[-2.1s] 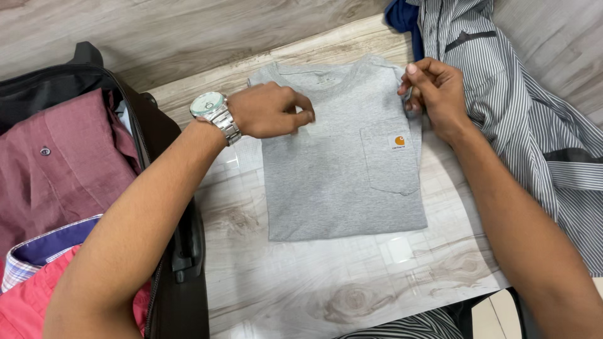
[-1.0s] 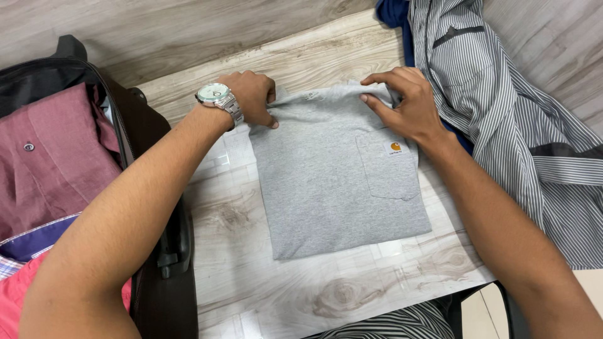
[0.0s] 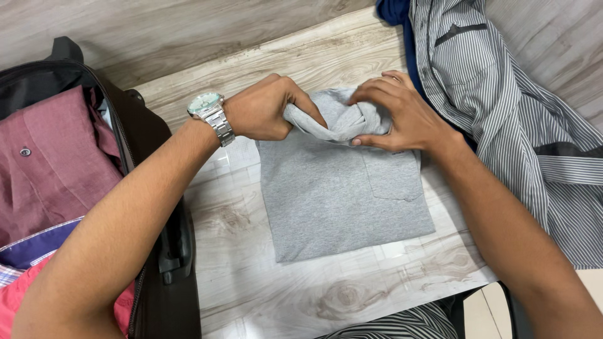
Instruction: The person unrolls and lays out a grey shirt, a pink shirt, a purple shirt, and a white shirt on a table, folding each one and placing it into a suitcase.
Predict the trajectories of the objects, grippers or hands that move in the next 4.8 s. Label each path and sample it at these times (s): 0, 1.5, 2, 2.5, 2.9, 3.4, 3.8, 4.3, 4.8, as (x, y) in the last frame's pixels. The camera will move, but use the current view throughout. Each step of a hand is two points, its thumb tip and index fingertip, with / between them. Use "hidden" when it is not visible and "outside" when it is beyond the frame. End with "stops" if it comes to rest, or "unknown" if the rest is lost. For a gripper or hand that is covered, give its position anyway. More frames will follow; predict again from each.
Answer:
grey pocket t-shirt: (343, 179) hidden (305, 176) (324, 156) (328, 160) (326, 164) (326, 166) (326, 159) (346, 161)

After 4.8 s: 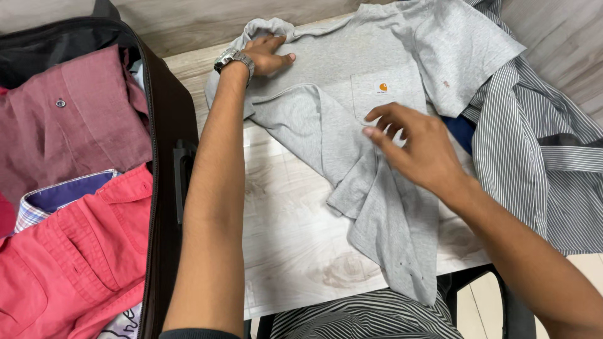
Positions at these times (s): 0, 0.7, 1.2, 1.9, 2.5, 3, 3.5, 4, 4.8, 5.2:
grey pocket t-shirt: (363, 141) (339, 154) (338, 159) (338, 159) (338, 159) (338, 159) (335, 157) (340, 160) stops
left hand: (294, 58)/(281, 36) (298, 62)/(286, 37) (298, 62)/(281, 39) (328, 74)/(319, 48) (311, 68)/(298, 44) (278, 61)/(261, 42) (278, 62)/(263, 41) (391, 125)/(383, 106) (389, 101)/(385, 98) (386, 97)/(384, 94)
right hand: (366, 144)/(371, 128) (289, 207)/(284, 201) (349, 96)/(370, 70) (344, 76)/(358, 51) (335, 80)/(347, 54) (385, 47)/(383, 45) (401, 63)/(393, 53) (403, 57)/(396, 47) (400, 52)/(394, 47) (399, 51)/(394, 46)

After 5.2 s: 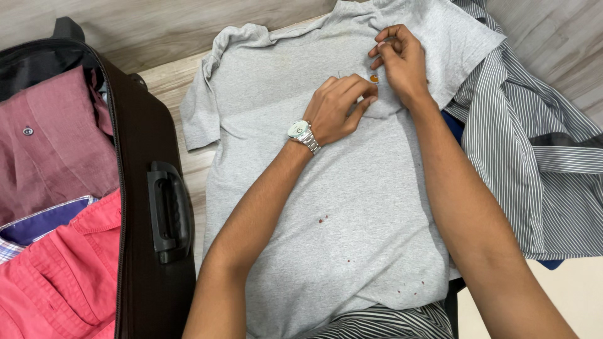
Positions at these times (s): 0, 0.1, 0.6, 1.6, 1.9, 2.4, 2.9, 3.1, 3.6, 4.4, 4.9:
grey pocket t-shirt: (332, 169) (329, 169) (322, 171) (337, 186) (340, 186) (345, 184) (325, 175) (329, 172) (382, 167) (405, 160) (483, 111)
left hand: (372, 98)/(370, 95) (357, 82)/(355, 80) (240, 71)/(210, 54) (326, 57)/(305, 33) (321, 52)/(313, 38) (304, 5)/outside outside (216, 5)/outside (256, 27)/(233, 12) (273, 35)/(251, 23) outside
right hand: (384, 45)/(378, 40) (382, 45)/(377, 40) (363, 49)/(373, 19) (323, 73)/(307, 57) (340, 61)/(328, 54) (346, 53)/(319, 50) (347, 103)/(316, 106) (349, 124)/(313, 129) (417, 219)/(362, 115) (433, 207)/(393, 128) (525, 181)/(515, 90)

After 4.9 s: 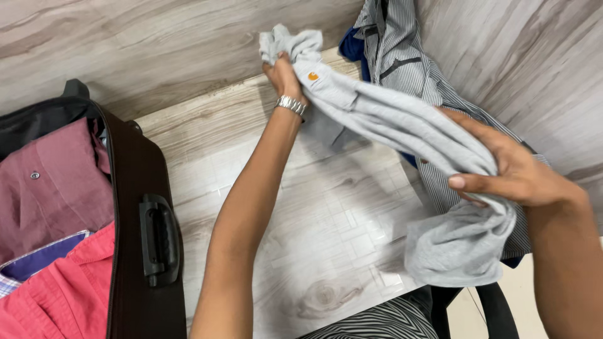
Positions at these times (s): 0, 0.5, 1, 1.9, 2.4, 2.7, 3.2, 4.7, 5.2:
grey pocket t-shirt: (419, 132) (454, 99) (443, 77) (409, 117) stops
coral pink button-up shirt: (61, 292) (61, 292) (61, 292) (61, 292) (61, 292) (61, 292) outside (155, 211) (280, 157)
left hand: (284, 50)/(274, 48) (431, 29)/outside (435, 57)/(418, 12) (313, 223)/(323, 181) (68, 262)/(67, 216) (42, 266)/(40, 231) (26, 277)/(37, 246) (57, 226)/(54, 197) (242, 157)/(246, 119)
right hand: (450, 184)/(434, 113) (456, 135)/(501, 61) (420, 116)/(446, 68) (352, 150)/(353, 110) (113, 233)/(99, 197) outside (55, 287)/(59, 228) (263, 138)/(253, 115) (333, 110)/(345, 79)

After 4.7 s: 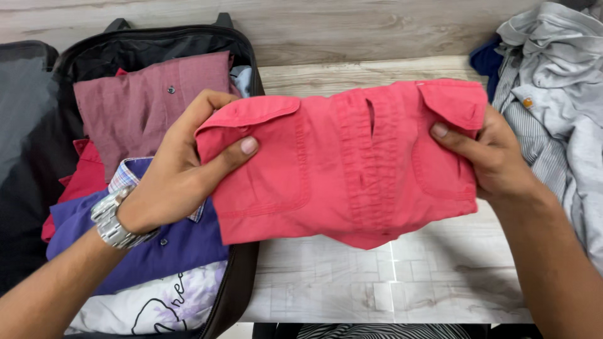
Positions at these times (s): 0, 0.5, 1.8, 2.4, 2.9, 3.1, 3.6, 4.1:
coral pink button-up shirt: (344, 162) (407, 150) (389, 150) (386, 197) (384, 85) (382, 129) (381, 150) (387, 165)
left hand: (254, 144)/(253, 117) (369, 139)/(386, 104) (394, 186)/(406, 131) (373, 180)/(374, 156) (373, 146)/(383, 129) (375, 174)/(372, 166) (362, 141)/(348, 116) (367, 161)/(345, 140)
right hand: (438, 127)/(428, 101) (482, 122)/(503, 95) (428, 165)/(427, 130) (432, 166)/(441, 145) (452, 139)/(464, 135) (452, 139)/(460, 138) (441, 141)/(447, 145) (436, 145)/(446, 124)

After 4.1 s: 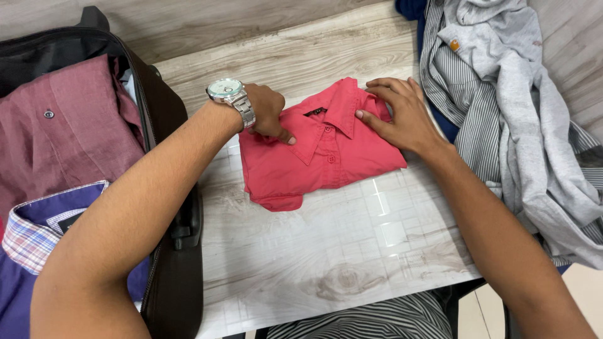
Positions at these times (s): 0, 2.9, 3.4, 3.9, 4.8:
coral pink button-up shirt: (322, 146) (325, 187) (326, 169) stops
left hand: (290, 150)/(266, 130) (221, 4)/outside (294, 67)/(290, 62) (293, 81)/(282, 57) (303, 72)/(301, 67)
right hand: (360, 118)/(368, 93) (367, 26)/(370, 15) (313, 62)/(318, 60) (310, 83)/(315, 57) (312, 87)/(318, 63)

